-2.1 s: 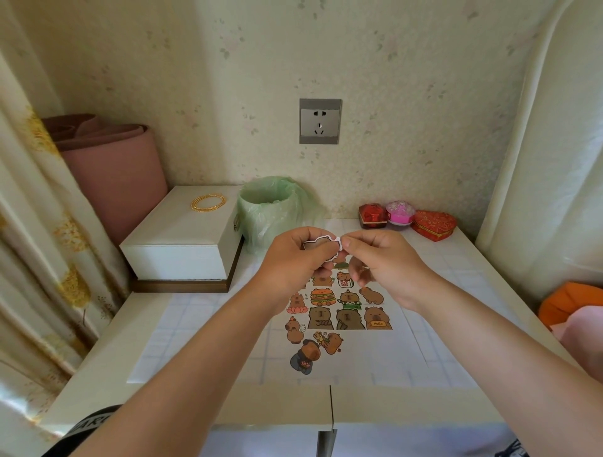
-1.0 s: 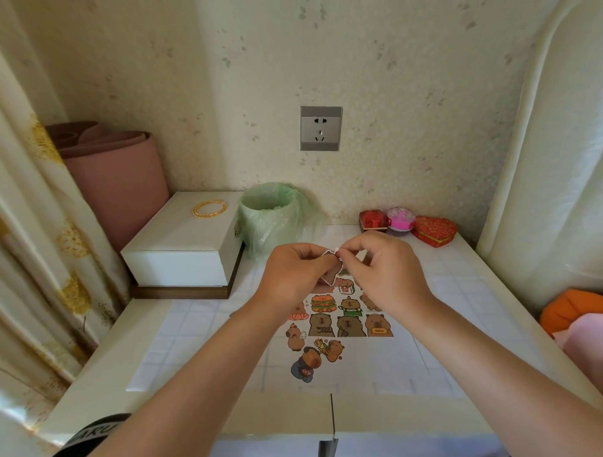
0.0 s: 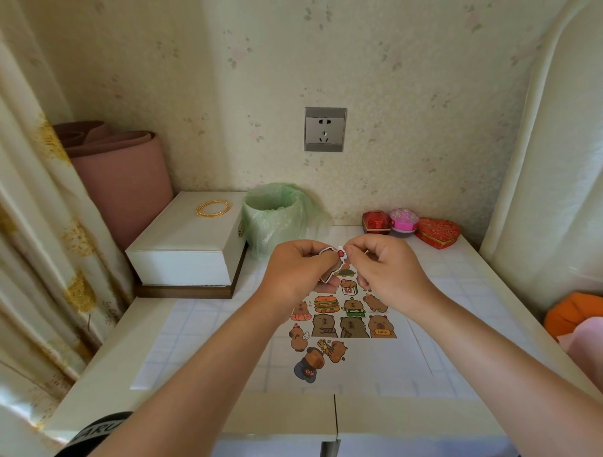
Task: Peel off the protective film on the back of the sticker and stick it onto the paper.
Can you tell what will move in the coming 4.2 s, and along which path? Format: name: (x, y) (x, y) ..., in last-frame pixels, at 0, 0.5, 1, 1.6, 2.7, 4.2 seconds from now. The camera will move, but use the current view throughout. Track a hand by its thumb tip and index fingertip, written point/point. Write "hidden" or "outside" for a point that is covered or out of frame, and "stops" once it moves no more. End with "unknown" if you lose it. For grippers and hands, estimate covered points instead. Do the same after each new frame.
brown capybara sticker with red fruit on head: (333, 263) (336, 255) (337, 259) (336, 254) (237, 243) (358, 305)
white sticker backing film: hidden hidden hidden (343, 252) (276, 190) hidden
left hand: (335, 254)/(339, 257) (333, 247)/(332, 248) (333, 256)/(340, 263) (330, 258)/(335, 263) (217, 251)/(225, 258) (351, 296)/(351, 307)
right hand: (349, 246)/(342, 256) (347, 246)/(340, 254) (342, 250)/(333, 259) (349, 244)/(342, 251) (283, 198)/(280, 202) (362, 299)/(365, 290)

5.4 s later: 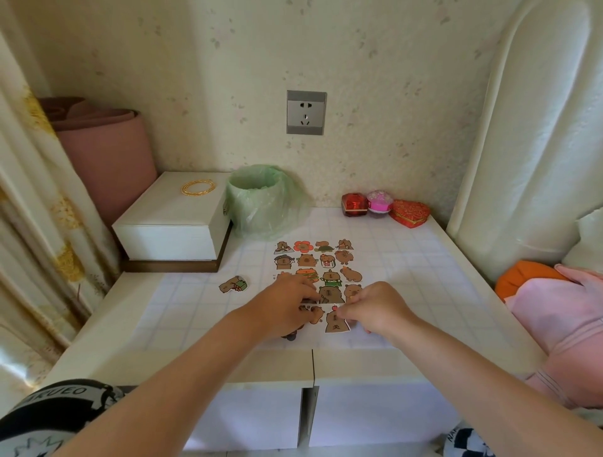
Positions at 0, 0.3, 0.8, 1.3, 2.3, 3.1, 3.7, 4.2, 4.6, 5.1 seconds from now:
left hand: (321, 312)/(322, 296) (328, 316)/(321, 299) (327, 322)/(334, 312) (325, 329)/(329, 317) (323, 332)/(326, 326) (329, 327)/(324, 309) (311, 321)/(319, 312) (315, 332)/(318, 304) (315, 337)/(316, 301) (261, 279)/(271, 266)
right hand: (339, 311)/(349, 318) (344, 315)/(348, 316) (335, 307)/(347, 306) (351, 326)/(350, 328) (354, 333)/(343, 315) (348, 329)/(340, 306) (340, 325)/(323, 303) (339, 327)/(338, 316) (342, 331)/(341, 325) (304, 291)/(299, 290)

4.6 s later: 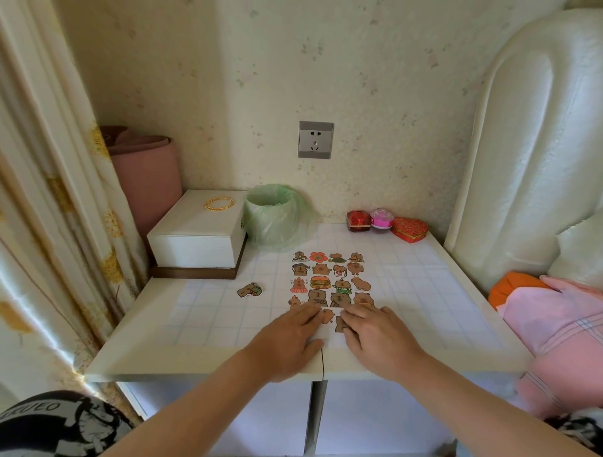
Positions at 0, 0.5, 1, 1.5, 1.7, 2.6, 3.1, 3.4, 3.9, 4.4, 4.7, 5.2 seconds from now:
brown and green capybara sticker: (250, 290) (251, 289) (253, 287) (263, 270) (280, 267) (329, 249) (329, 247) (329, 246) (326, 241) stops
left hand: (324, 335)/(325, 304) (276, 284)/(285, 273) (255, 286)/(250, 287) (263, 267)/(260, 263) (285, 263)/(284, 257) (332, 246)/(332, 247) (329, 242)/(333, 242) (331, 240)/(335, 238) (326, 238)/(329, 236) stops
right hand: (349, 331)/(347, 327) (315, 295)/(310, 294) (257, 286)/(260, 280) (270, 272)/(269, 267) (290, 262)/(290, 265) (337, 247)/(334, 248) (337, 237)/(335, 245) (336, 239)/(331, 243) (332, 237)/(327, 242) stops

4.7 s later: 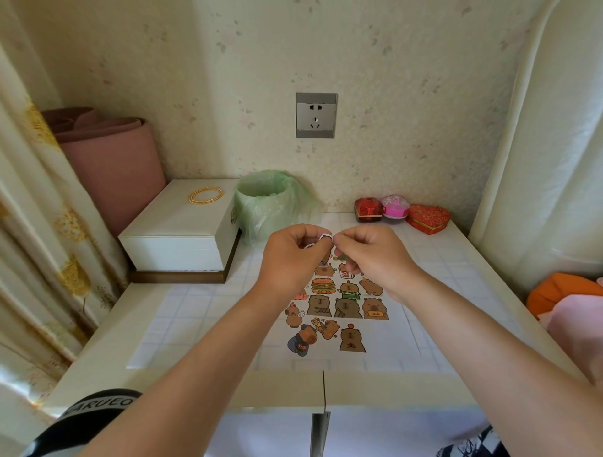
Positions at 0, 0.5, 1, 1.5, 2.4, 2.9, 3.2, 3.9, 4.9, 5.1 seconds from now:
brown and green capybara sticker: (325, 243) (325, 242) (325, 242) (312, 240) (248, 217) (219, 203) (233, 205) (316, 250) (384, 285) (382, 305)
white sticker backing film: hidden hidden hidden hidden (268, 212) (263, 182) hidden hidden hidden hidden
left hand: (325, 241)/(329, 237) (325, 240)/(330, 238) (328, 236)/(320, 226) (311, 234)/(315, 236) (242, 217)/(244, 226) (209, 207)/(218, 218) (224, 208)/(233, 220) (315, 251)/(315, 256) (358, 300)/(366, 281) (351, 323)/(352, 291)
right hand: (337, 237)/(328, 245) (336, 234)/(328, 246) (338, 233)/(328, 241) (319, 231)/(312, 239) (275, 207)/(270, 209) (261, 179)/(263, 175) (264, 183)/(256, 182) (324, 246)/(327, 247) (391, 285)/(392, 284) (386, 300)/(391, 307)

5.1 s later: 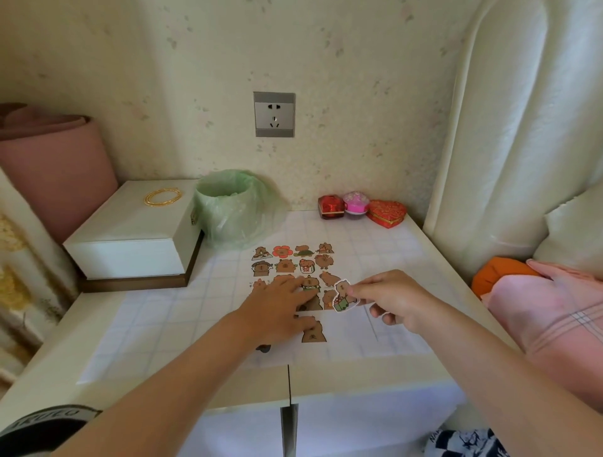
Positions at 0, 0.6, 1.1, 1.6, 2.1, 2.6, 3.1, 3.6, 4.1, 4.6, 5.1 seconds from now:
brown and green capybara sticker: (343, 297) (335, 321) (335, 324) (337, 326) (339, 331) (328, 333) stops
left hand: (315, 317)/(316, 286) (313, 316)/(313, 284) (329, 325)/(313, 286) (327, 325)/(339, 300) (332, 333)/(341, 303) (310, 317)/(311, 285) (277, 325)/(278, 290) (288, 336)/(290, 297) (325, 356)/(325, 309) (330, 362)/(333, 315) (328, 363)/(339, 323)
right hand: (347, 292)/(352, 298) (334, 313)/(340, 319) (337, 316)/(344, 319) (349, 316)/(349, 307) (364, 353)/(353, 348) (327, 341)/(322, 303) (327, 337)/(321, 306) (292, 358)/(295, 304) (341, 326)/(327, 303) (343, 313)/(326, 305) (345, 325)/(329, 309)

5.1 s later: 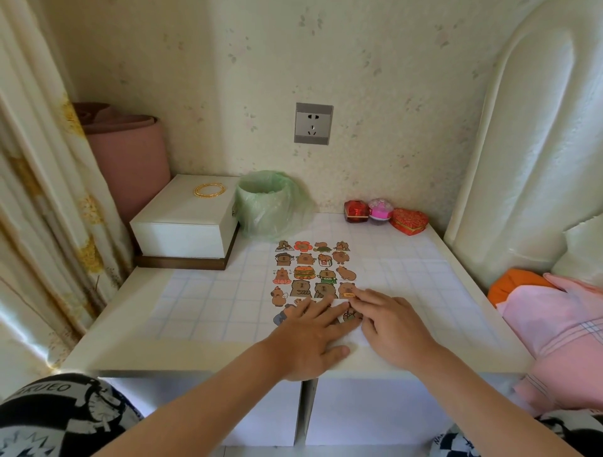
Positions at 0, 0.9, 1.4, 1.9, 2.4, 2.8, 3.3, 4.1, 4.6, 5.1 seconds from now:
left hand: (349, 345)/(360, 312) (317, 336)/(314, 297) (295, 328)/(294, 292) (296, 318)/(298, 293) (308, 301)/(309, 272) (305, 301)/(300, 269) (297, 294)/(298, 269) (311, 260)/(309, 240) (298, 255)/(287, 238) (297, 257)/(296, 236)
right hand: (365, 315)/(351, 302) (341, 327)/(332, 300) (319, 332)/(317, 298) (301, 326)/(296, 304) (310, 304)/(311, 275) (305, 300)/(313, 268) (317, 286)/(312, 272) (313, 258)/(313, 238) (308, 257)/(326, 239) (319, 257)/(320, 236)

